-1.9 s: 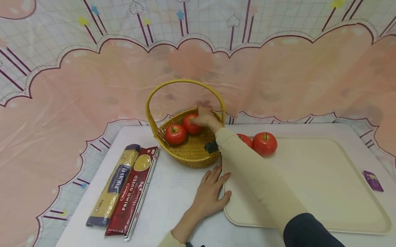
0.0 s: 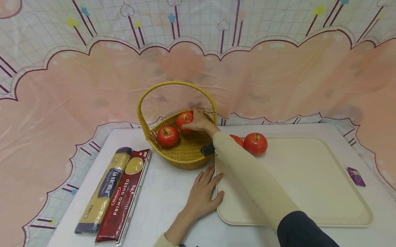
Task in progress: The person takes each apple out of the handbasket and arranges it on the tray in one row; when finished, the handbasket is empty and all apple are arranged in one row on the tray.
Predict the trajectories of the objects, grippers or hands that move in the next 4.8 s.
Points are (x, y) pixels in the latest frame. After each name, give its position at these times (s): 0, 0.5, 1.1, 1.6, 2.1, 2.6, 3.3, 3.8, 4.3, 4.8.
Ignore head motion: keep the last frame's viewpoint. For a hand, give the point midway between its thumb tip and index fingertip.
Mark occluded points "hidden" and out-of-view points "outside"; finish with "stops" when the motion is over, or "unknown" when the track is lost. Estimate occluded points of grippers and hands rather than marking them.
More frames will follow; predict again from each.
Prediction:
red apple: (186, 121) (185, 118) (185, 120) (186, 123) (188, 127) (194, 128) (203, 132) (209, 132) (218, 134) (232, 134)
left hand: (218, 183) (218, 182) (218, 182) (218, 183) (218, 183) (218, 183) (218, 183) (218, 183) (218, 183) (226, 196)
right hand: (181, 115) (181, 116) (180, 118) (180, 120) (182, 125) (188, 127) (198, 130) (205, 131) (214, 132) (228, 132)

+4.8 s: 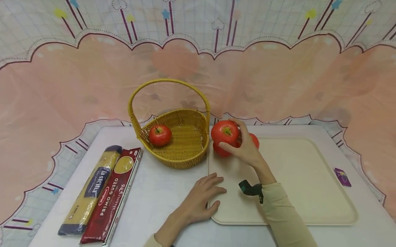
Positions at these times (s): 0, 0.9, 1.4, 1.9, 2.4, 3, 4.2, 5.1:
red apple: (225, 134) (246, 128) (253, 128) (261, 128) (268, 131) (272, 136) (270, 143) (270, 144)
right hand: (221, 132) (242, 125) (249, 123) (256, 124) (263, 125) (268, 129) (265, 131) (246, 127)

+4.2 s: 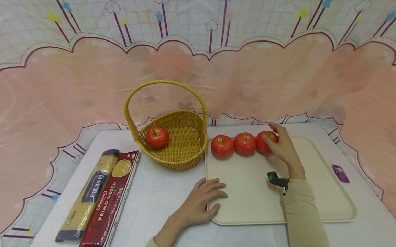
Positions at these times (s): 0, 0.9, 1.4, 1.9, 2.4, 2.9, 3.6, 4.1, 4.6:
right hand: (262, 130) (243, 127) (224, 129) (209, 129) (201, 131) (192, 131) (177, 134) (170, 131) (165, 127)

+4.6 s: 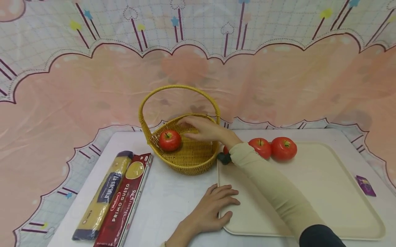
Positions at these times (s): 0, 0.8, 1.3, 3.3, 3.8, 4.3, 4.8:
red apple: (170, 141) (170, 141) (170, 140) hidden hidden hidden (192, 135)
right hand: (177, 130) (168, 136) (165, 138) unknown

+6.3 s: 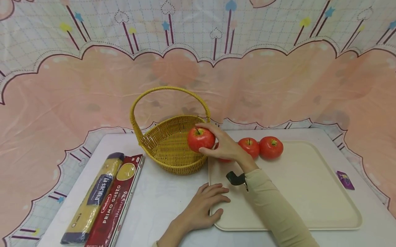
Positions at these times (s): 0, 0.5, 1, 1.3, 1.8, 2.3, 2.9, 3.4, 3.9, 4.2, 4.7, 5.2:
red apple: (201, 139) (209, 141) (217, 144) (224, 144) (233, 141) (240, 139) (249, 134) (258, 132) (266, 131) (267, 131) (276, 130) (283, 131)
right hand: (194, 138) (203, 139) (212, 142) (217, 142) (226, 139) (233, 135) (242, 131) (251, 129) (259, 127) (261, 127) (269, 125) (277, 125)

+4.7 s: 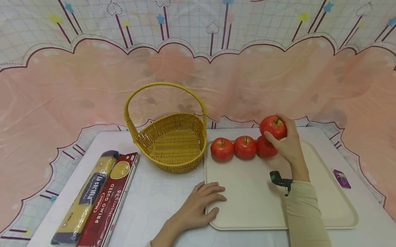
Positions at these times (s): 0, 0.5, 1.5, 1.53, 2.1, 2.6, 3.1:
red apple: (273, 128) (280, 129) (289, 134) (289, 134) (290, 139) (290, 143) (291, 144)
right hand: (266, 123) (275, 123) (285, 127) (286, 127) (287, 131) (288, 134) (289, 135)

